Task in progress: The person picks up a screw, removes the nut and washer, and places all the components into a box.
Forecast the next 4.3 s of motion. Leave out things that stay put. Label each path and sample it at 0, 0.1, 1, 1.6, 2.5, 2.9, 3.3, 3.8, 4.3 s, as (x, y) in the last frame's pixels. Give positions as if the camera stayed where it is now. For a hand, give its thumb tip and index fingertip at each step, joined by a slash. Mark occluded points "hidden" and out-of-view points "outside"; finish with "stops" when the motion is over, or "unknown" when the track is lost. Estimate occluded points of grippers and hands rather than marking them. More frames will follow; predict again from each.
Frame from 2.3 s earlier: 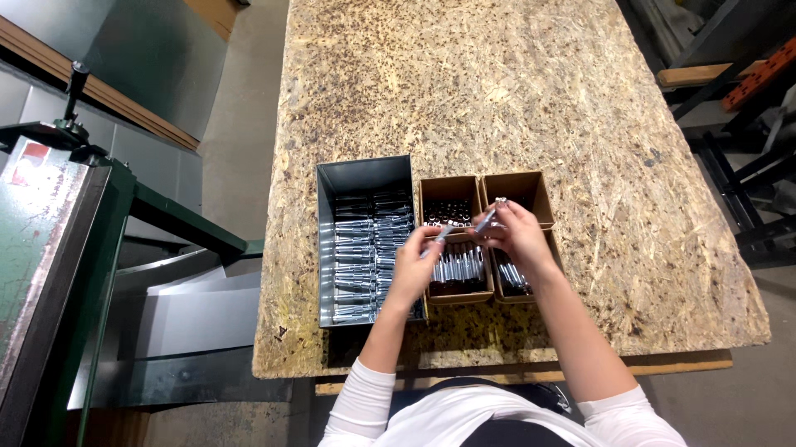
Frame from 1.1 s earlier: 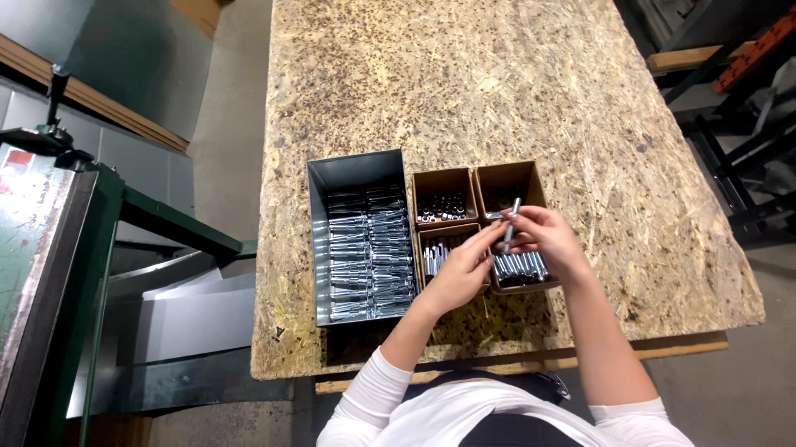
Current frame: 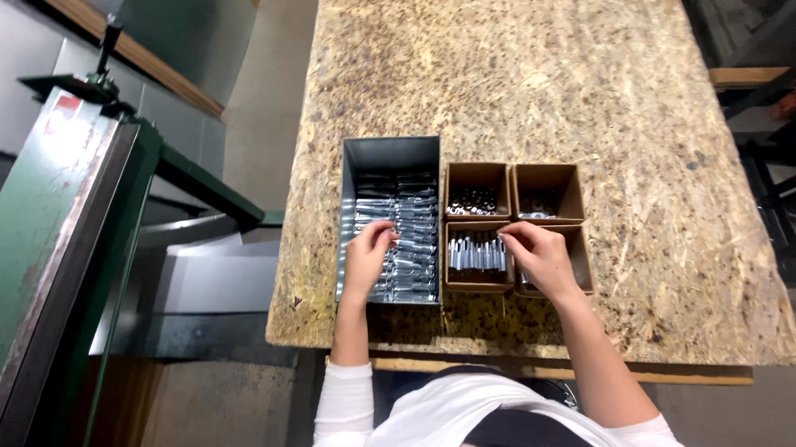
steel anchor bolt: hidden hidden (413, 235) (494, 236) (505, 228) (499, 229) (482, 213) (469, 197) (448, 190)
small hex nut: hidden hidden hidden (512, 225) (524, 220) (518, 220) (499, 204) (478, 182) hidden
flat metal washer: hidden hidden hidden hidden (519, 221) (513, 222) (494, 207) (477, 184) hidden
left hand: (387, 233)/(394, 225) (397, 242)/(405, 234) (417, 244)/(419, 236) (501, 239)/(499, 228) (512, 230)/(513, 229) (507, 227)/(509, 228) (486, 212)/(488, 217) (466, 193)/(470, 202) (443, 184)/(449, 194)
right hand: (505, 237)/(499, 231) (484, 239)/(479, 234) (454, 240)/(447, 235) (514, 219)/(507, 222) (531, 214)/(525, 210) (521, 217)/(515, 209) (503, 201)/(497, 197) (478, 181)/(475, 182) (470, 206)/(467, 203)

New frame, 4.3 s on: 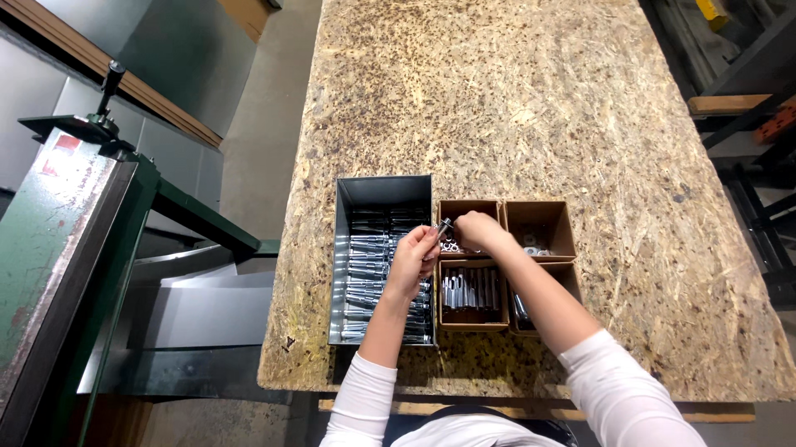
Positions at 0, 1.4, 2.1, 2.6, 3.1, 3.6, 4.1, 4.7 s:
steel anchor bolt: (440, 232) (458, 244) (441, 267) (424, 263) (478, 260) (545, 272) (528, 301) hidden
metal anchor sleeve: hidden hidden (493, 254) (468, 284) hidden hidden hidden hidden
left hand: (435, 227)/(442, 236) (464, 246)/(463, 242) (450, 272)/(449, 259) (426, 275)/(427, 262) (468, 284)/(478, 253) (418, 271)/(427, 266) (385, 272)/(393, 267) (409, 260)/(412, 249)
right hand: (463, 243)/(460, 239) (516, 239)/(521, 231) (500, 243)/(497, 246) (466, 273)/(481, 278) (472, 265)/(470, 265) (542, 282)/(545, 280) (526, 293)/(535, 296) (487, 279)/(482, 278)

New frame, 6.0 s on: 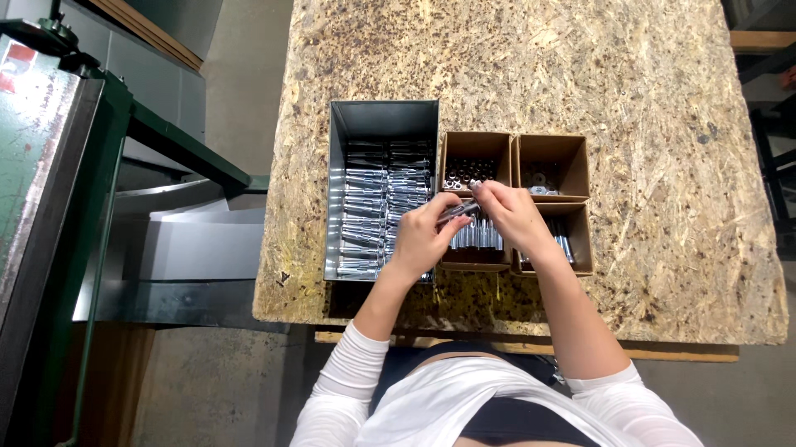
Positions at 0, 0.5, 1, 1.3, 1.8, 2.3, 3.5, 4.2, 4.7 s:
steel anchor bolt: (458, 211) (460, 206) (463, 206) (465, 206) (459, 203) (449, 194) (474, 188) (475, 190) (484, 208)
small hex nut: (479, 202) (479, 192) (481, 194) (482, 194) (476, 191) (471, 165) hidden hidden hidden
flat metal washer: hidden (474, 196) (477, 197) (479, 198) (472, 194) (470, 169) (532, 155) (525, 170) hidden
left hand: (469, 218)/(461, 206) (464, 211)/(461, 210) (470, 207)/(467, 209) (472, 209)/(468, 210) (460, 202)/(461, 208) (443, 182)/(459, 198) (472, 189)/(477, 194) (471, 192)/(478, 198) (495, 212)/(496, 194)
right hand: (477, 189)/(485, 212) (483, 187)/(476, 181) (485, 193)/(482, 186) (485, 189)/(482, 185) (478, 190)/(473, 188) (474, 166)/(466, 159) (528, 162)/(528, 146) (527, 168)/(537, 162) (510, 188)/(503, 178)

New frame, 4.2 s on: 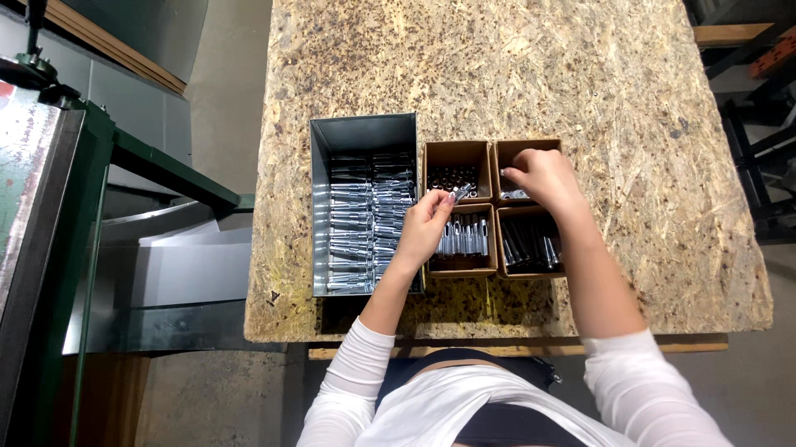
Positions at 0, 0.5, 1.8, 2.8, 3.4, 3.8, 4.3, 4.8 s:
steel anchor bolt: (454, 197) (463, 214) (512, 219) (517, 243) hidden hidden hidden hidden
steel anchor bolt: hidden hidden hidden hidden hidden (394, 193) (393, 188) (447, 228)
left hand: (450, 200)/(457, 205) (474, 219)/(473, 200) (504, 247)/(517, 206) (378, 226)/(389, 220) (385, 208)/(387, 198) (408, 210)/(405, 197) (395, 191)/(391, 189) (453, 230)/(451, 222)
right hand: (505, 172)/(515, 165) (487, 193)/(480, 184) (517, 212)/(515, 205) (521, 233)/(520, 224) (434, 220)/(427, 217) (428, 212)/(422, 210) (442, 199)/(435, 197) (461, 206)/(475, 230)

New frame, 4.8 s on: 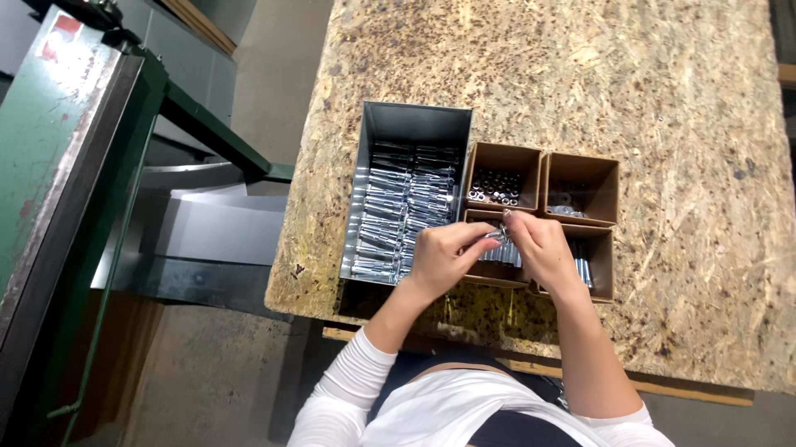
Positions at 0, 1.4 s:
steel anchor bolt: (489, 237) (525, 234)
left hand: (497, 241)/(496, 233) (531, 231)/(528, 239)
right hand: (506, 217)/(516, 244) (545, 226)/(541, 216)

